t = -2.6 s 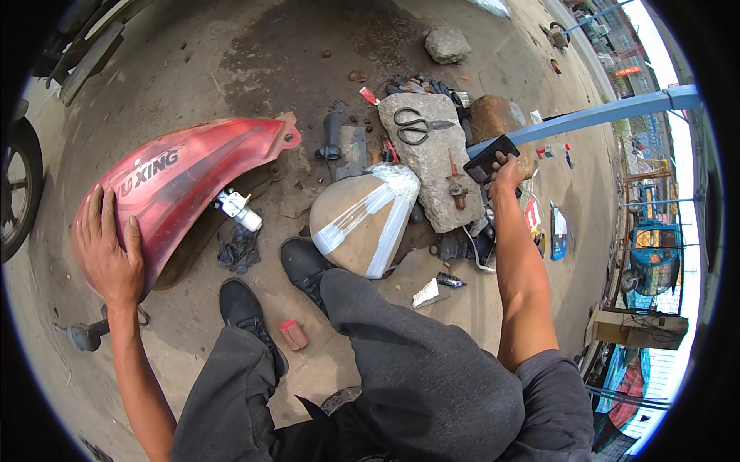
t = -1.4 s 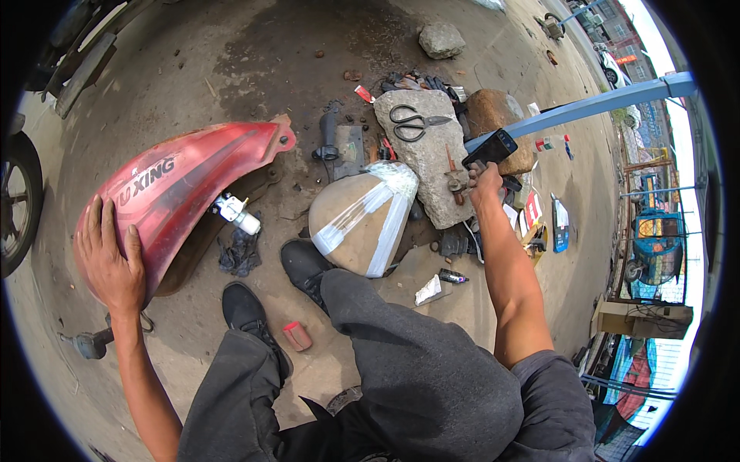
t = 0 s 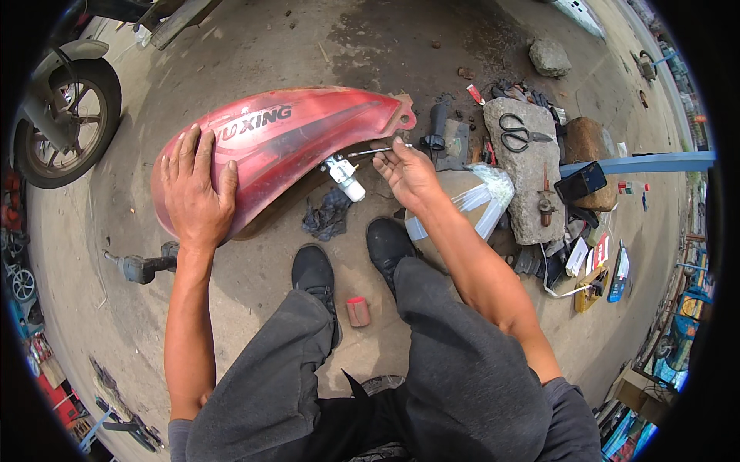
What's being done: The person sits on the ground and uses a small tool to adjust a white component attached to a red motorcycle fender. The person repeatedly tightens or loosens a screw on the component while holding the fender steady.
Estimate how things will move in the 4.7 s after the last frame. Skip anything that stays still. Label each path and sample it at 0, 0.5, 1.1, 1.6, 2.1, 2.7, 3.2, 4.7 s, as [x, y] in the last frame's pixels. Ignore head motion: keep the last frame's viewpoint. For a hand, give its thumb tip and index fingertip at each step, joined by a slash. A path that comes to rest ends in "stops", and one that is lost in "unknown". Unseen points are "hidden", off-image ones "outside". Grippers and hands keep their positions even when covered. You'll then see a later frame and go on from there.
small silver wrench: [375, 150] [369, 150] [350, 154] [353, 156] [364, 148] [348, 158] [380, 149] [365, 147]
right hand: [397, 137]/[386, 141] [388, 137]/[378, 140] [368, 146]/[364, 147] [371, 150]/[364, 149] [384, 139]/[381, 135] [361, 153]/[354, 153] [396, 142]/[390, 143] [384, 138]/[378, 134]

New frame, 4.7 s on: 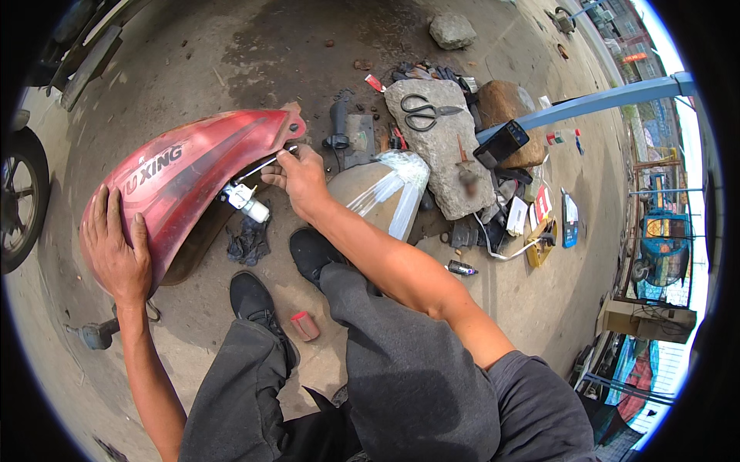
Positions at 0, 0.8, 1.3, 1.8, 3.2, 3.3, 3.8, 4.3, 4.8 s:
small silver wrench: [265, 165] [262, 172] [263, 167] [260, 174] [253, 180] [253, 179] [276, 162] [268, 165] [256, 179]
right hand: [281, 151]/[275, 149] [278, 163]/[272, 163] [278, 153]/[271, 153] [276, 163]/[270, 164] [262, 176]/[255, 176] [266, 174]/[260, 174] [294, 148]/[288, 150] [284, 149]/[278, 147] [268, 173]/[262, 173]

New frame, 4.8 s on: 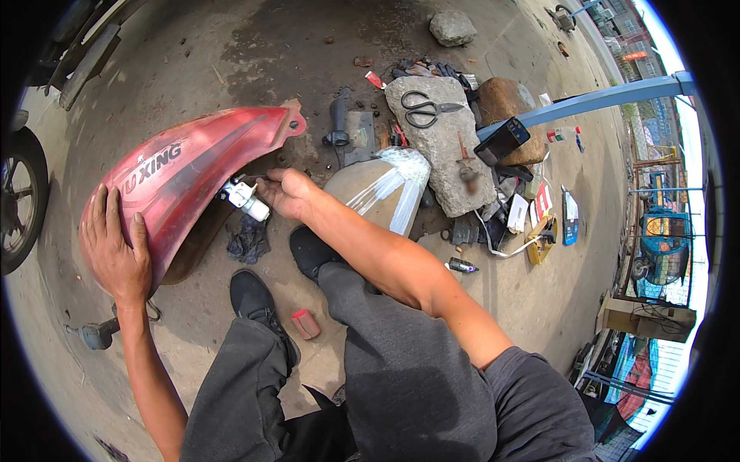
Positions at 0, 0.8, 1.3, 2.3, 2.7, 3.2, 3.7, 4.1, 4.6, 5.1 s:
small silver wrench: [256, 177] [265, 164] [270, 163] [260, 167] [255, 177] [261, 163] [255, 177] [262, 163] [258, 171] [262, 165]
right hand: [268, 171]/[261, 171] [283, 148]/[276, 148] [287, 147]/[280, 146] [274, 154]/[267, 155] [271, 168]/[265, 168] [277, 146]/[272, 146] [268, 169]/[261, 170] [278, 147]/[272, 146] [268, 164]/[260, 163] [279, 150]/[271, 151]

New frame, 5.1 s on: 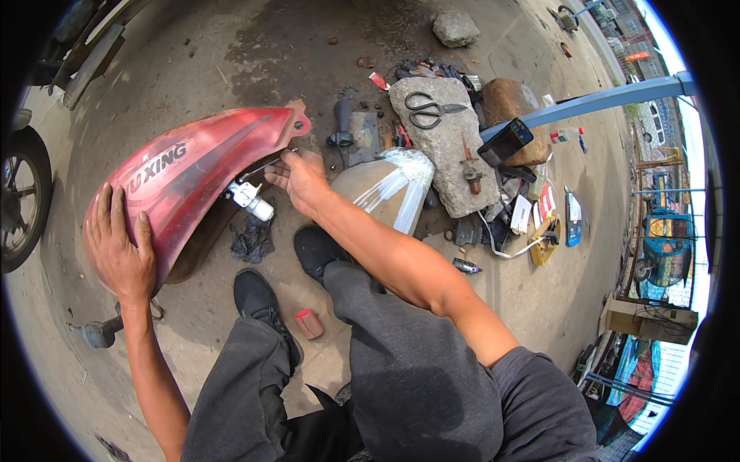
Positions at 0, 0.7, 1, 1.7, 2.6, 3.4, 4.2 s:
right hand: [284, 150]/[276, 151] [271, 169]/[265, 170] [283, 151]/[276, 152] [275, 166]/[268, 167] [285, 150]/[277, 150] [284, 148]/[277, 147] [269, 168]/[262, 170]

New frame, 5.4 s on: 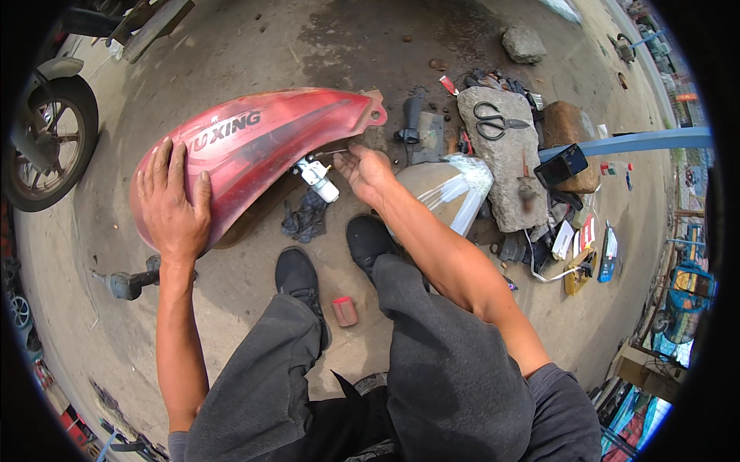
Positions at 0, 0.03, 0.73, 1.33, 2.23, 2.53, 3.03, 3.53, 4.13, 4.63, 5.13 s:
right hand: [349, 144]/[343, 144] [351, 142]/[345, 141] [341, 144]/[333, 144] [352, 134]/[346, 132] [351, 139]/[343, 138] [354, 131]/[348, 130] [347, 140]/[341, 140] [349, 147]/[343, 147] [354, 136]/[348, 134] [335, 150]/[328, 150] [352, 134]/[345, 132]

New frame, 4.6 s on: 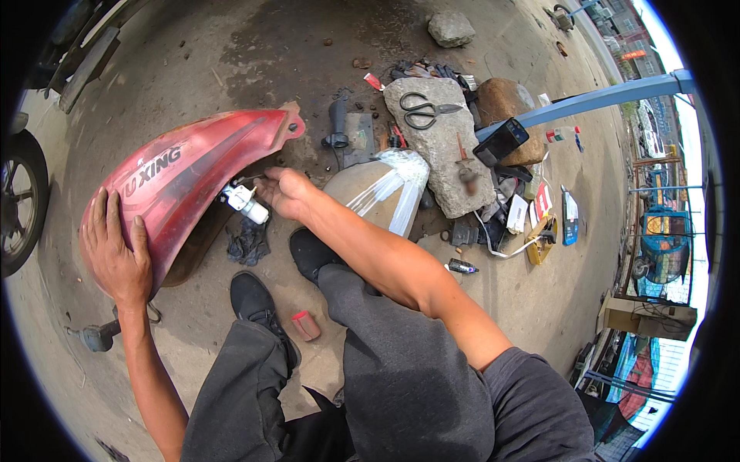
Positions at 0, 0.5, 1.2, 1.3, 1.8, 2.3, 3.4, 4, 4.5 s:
small silver wrench: [253, 177] [262, 164] [256, 171] [254, 176] [262, 171] [271, 166] [272, 163] [258, 169] [259, 172]
right hand: [265, 168]/[258, 170] [275, 150]/[269, 149] [269, 161]/[262, 161] [264, 166]/[257, 167] [277, 159]/[272, 161] [282, 153]/[277, 154] [288, 149]/[283, 150] [273, 157]/[268, 159] [272, 162]/[267, 162]

